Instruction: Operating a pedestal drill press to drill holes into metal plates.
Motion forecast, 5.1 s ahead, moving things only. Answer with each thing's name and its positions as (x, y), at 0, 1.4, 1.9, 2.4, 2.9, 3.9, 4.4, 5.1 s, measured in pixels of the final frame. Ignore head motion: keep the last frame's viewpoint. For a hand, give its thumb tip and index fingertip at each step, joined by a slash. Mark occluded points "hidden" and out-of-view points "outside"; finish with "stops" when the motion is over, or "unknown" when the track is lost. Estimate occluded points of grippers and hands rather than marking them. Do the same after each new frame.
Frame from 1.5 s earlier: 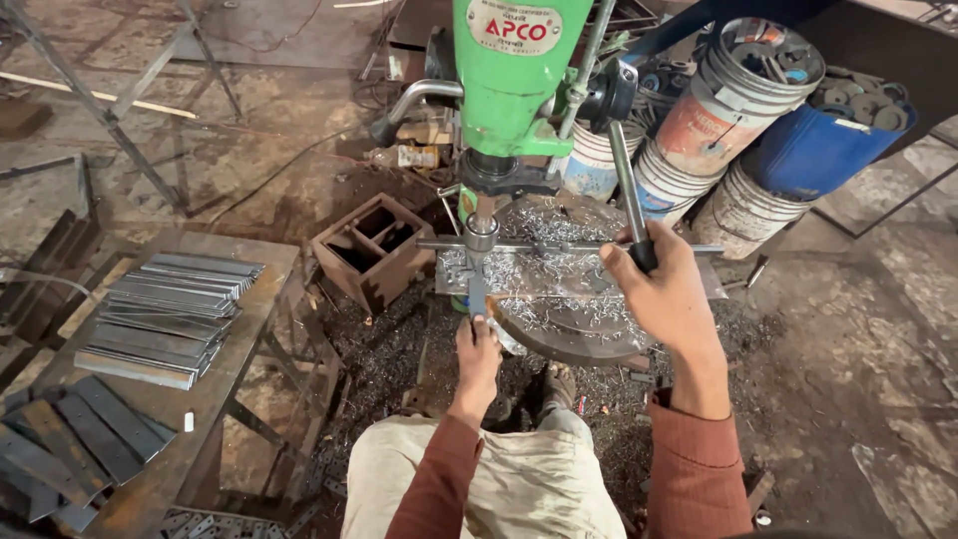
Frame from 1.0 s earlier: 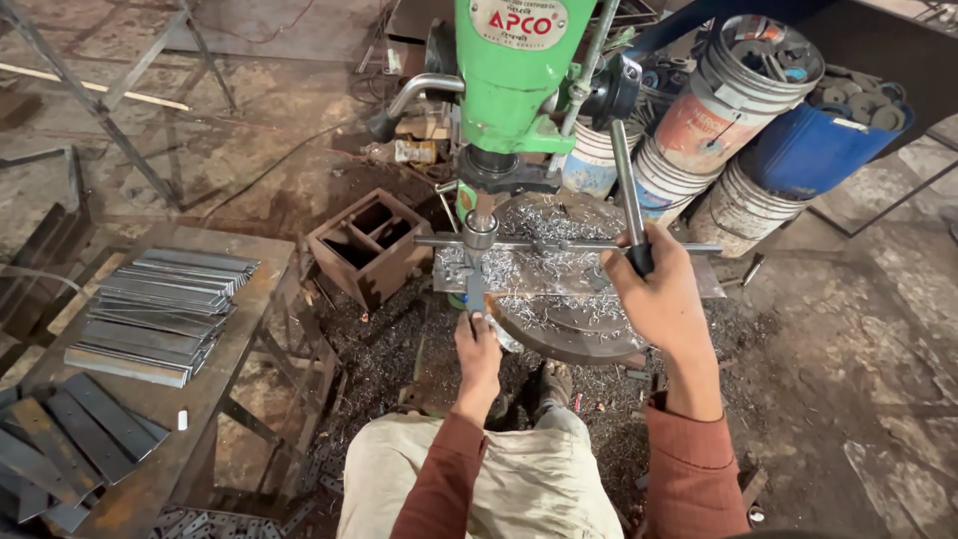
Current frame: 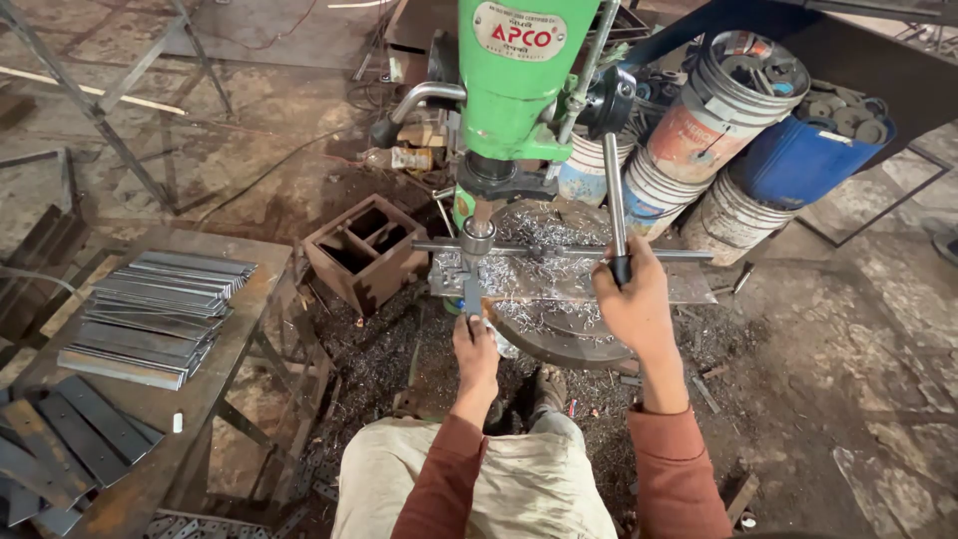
blue-grey metal plate: (473, 299) (442, 367) (198, 417) (13, 446) (40, 452) stops
brownish-grey metal plate: (120, 368) (120, 368) (120, 368) (120, 368) (124, 365) (424, 343) (471, 310) (468, 298)
left hand: (477, 316)/(486, 313) (439, 415)/(451, 412) (226, 443)/(211, 423) (74, 456)/(50, 462) (180, 361)/(155, 372) (413, 377)/(419, 363) (474, 332)/(479, 333) (470, 311)/(482, 311)
right hand: (599, 269)/(606, 256) (609, 255)/(621, 259) (607, 249)/(617, 252) (607, 253)/(617, 258) (610, 254)/(619, 258) (600, 258)/(608, 257) (604, 254)/(608, 257) (610, 246)/(603, 241)

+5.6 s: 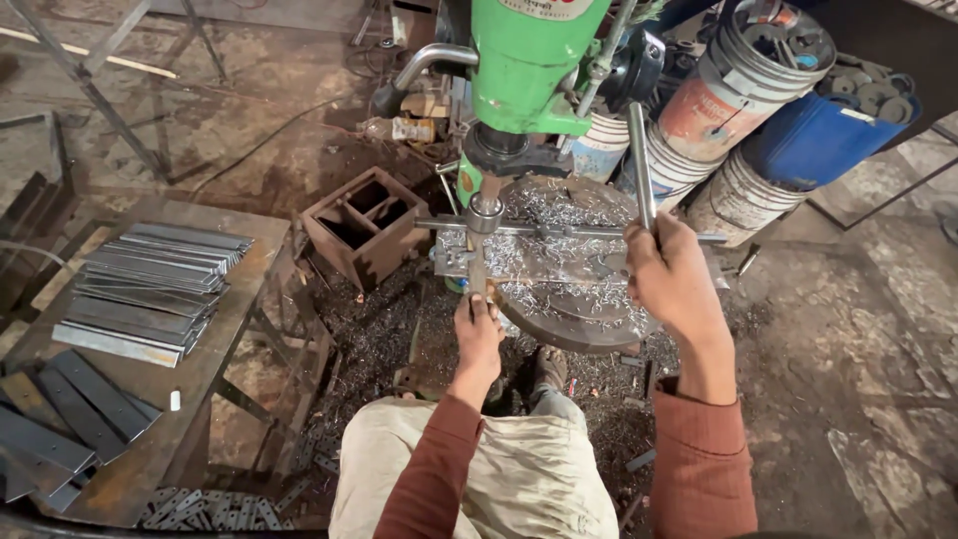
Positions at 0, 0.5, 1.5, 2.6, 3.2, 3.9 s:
right hand: (636, 233)/(628, 244) (641, 229)/(631, 244) (642, 230)/(632, 244) (633, 232)/(627, 250) (633, 233)/(627, 250) (621, 248)/(626, 246)

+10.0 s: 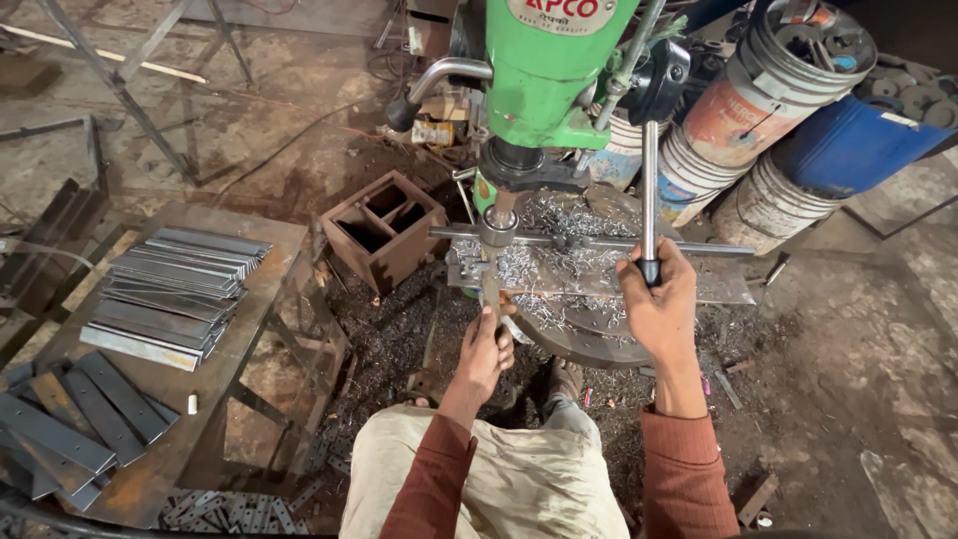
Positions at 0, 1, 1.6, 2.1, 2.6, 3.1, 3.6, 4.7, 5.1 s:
right hand: (622, 264)/(633, 263) (622, 265)/(632, 262) (621, 269)/(631, 263) (619, 269)/(629, 262) (618, 270)/(629, 262) (615, 269)/(628, 262) (616, 265)/(625, 260) (629, 255)/(635, 266) (643, 244)/(647, 259)

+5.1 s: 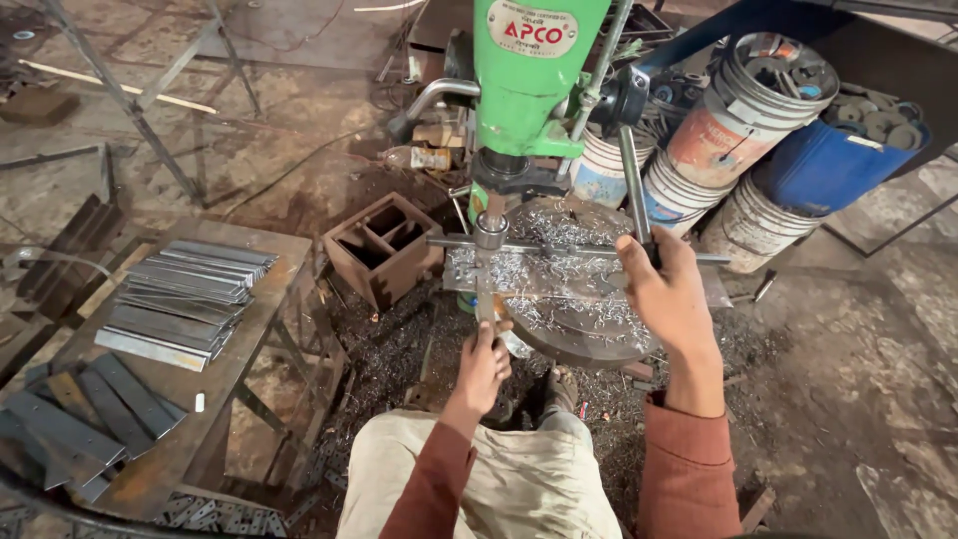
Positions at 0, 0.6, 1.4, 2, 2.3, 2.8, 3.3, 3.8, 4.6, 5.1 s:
brownish-grey metal plate: (485, 308) (460, 375) (450, 523) (486, 351) (480, 322) (486, 300) stops
left hand: (484, 324)/(507, 328) (450, 399)/(446, 400) (461, 530)/(462, 510) (486, 396)/(488, 369) (484, 354)/(484, 324) (493, 320)/(492, 315) (488, 305)/(497, 304) (491, 315)/(505, 317) (488, 313)/(502, 317) (479, 312)/(504, 317)

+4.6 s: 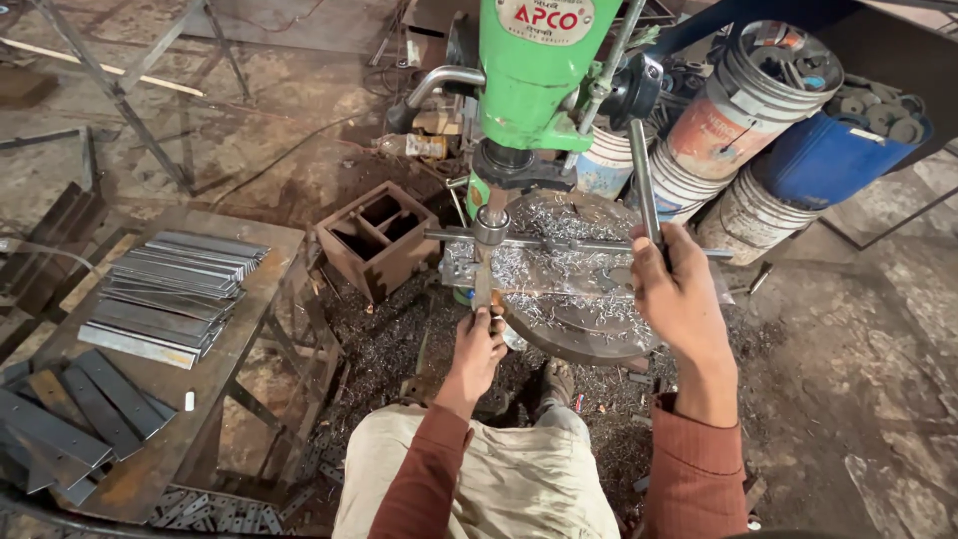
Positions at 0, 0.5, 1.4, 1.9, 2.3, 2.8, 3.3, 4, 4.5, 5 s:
left hand: (483, 310)/(498, 314) (474, 308)/(499, 314) (474, 307)/(497, 314) (474, 308)/(496, 314) (456, 320)/(484, 323) (461, 409)/(459, 404) (471, 415)/(476, 406) (479, 410)/(467, 406) (479, 408)/(468, 405) (475, 380)/(484, 381)
right hand: (636, 241)/(629, 243) (635, 247)/(625, 243) (629, 240)/(627, 260) (622, 244)/(621, 254) (612, 256)/(622, 267) (613, 258)/(622, 263) (612, 262)/(621, 265) stops

